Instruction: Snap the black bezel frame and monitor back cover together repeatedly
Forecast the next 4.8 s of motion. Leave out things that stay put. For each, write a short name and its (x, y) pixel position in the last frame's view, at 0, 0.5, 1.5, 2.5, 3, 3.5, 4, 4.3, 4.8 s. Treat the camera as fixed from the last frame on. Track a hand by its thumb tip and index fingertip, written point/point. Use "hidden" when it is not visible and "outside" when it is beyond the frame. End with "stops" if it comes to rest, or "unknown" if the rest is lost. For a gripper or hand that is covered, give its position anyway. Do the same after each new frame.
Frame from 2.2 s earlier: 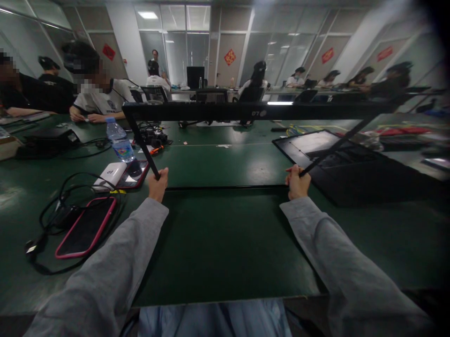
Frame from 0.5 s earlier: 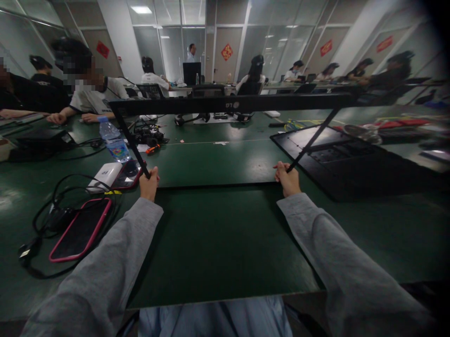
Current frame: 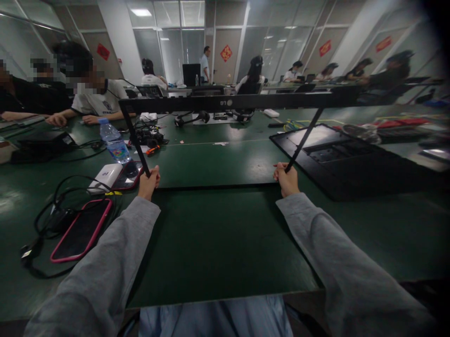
black monitor bezel frame: (221, 147) (215, 164) (215, 173) (223, 146) (223, 139) (216, 161) (215, 168) stops
left hand: (160, 166)/(157, 178) (161, 174)/(160, 174) (162, 180)/(162, 175) (161, 172)/(154, 161) (157, 169)/(148, 155) (161, 175)/(160, 168) (164, 179)/(163, 176) (164, 180)/(162, 177) (181, 183)/(178, 176)
right hand: (275, 158)/(276, 166) (270, 173)/(274, 169) (271, 177)/(272, 174) (278, 166)/(281, 162) (281, 163)/(284, 157) (274, 168)/(276, 166) (272, 174)/(273, 172) stops

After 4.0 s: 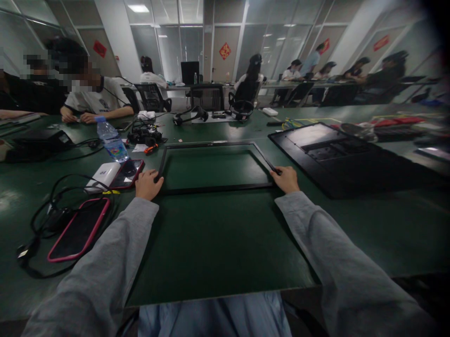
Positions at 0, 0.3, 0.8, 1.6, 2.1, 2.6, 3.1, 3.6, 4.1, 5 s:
black monitor bezel frame: (214, 167) (214, 170) (214, 169) (214, 168) (214, 168) (215, 167) (215, 168) (215, 168) (216, 164) (218, 151)
left hand: (162, 178)/(161, 175) (163, 178)/(161, 176) (179, 182)/(177, 175) (186, 192)/(181, 180) (185, 190)/(181, 182) stops

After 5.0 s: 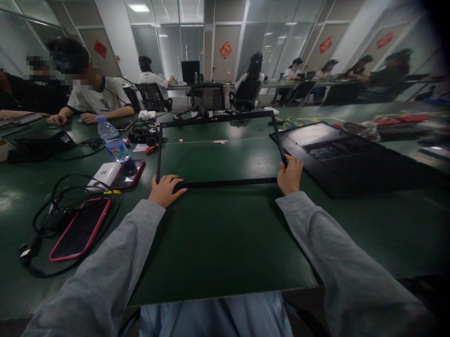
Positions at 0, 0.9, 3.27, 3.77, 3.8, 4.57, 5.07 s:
black monitor bezel frame: (219, 151) (215, 164) (216, 114) (220, 125) (219, 126) (222, 155) (227, 157)
black monitor back cover: (344, 156) (344, 156) hidden (245, 161) (241, 160) (223, 159) (223, 159)
left hand: (185, 188)/(183, 181) (185, 189)/(183, 181) (174, 170)/(169, 170) (175, 173)/(169, 171) (175, 173)/(170, 171) (183, 180)/(177, 176) (186, 186)/(184, 181)
right hand: (281, 165)/(281, 155) (274, 171)/(272, 167) unknown

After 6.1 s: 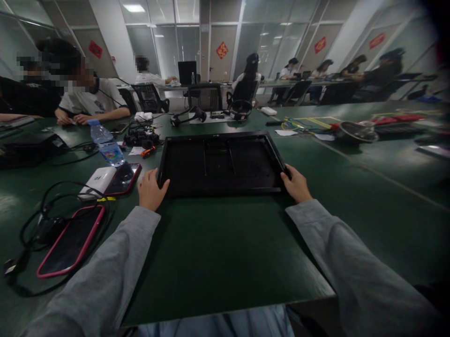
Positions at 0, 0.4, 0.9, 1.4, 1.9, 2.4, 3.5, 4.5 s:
left hand: (167, 179)/(159, 170) (162, 180)/(161, 174) (162, 180)/(158, 173) (159, 183)/(158, 175) (159, 184)/(157, 176) (159, 185)/(156, 177) (161, 181)/(157, 176) (159, 178)/(157, 175)

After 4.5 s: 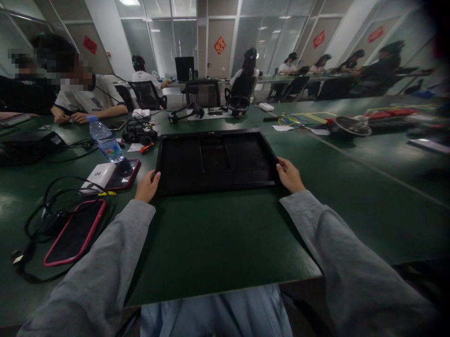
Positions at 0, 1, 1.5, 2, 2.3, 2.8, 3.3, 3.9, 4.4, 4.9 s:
left hand: (159, 173)/(157, 171) (159, 174)/(157, 171) (158, 173)/(155, 171) (157, 173)/(154, 172) (157, 174)/(153, 172) (157, 174)/(153, 172) (158, 174)/(153, 170) (168, 176)/(165, 167) stops

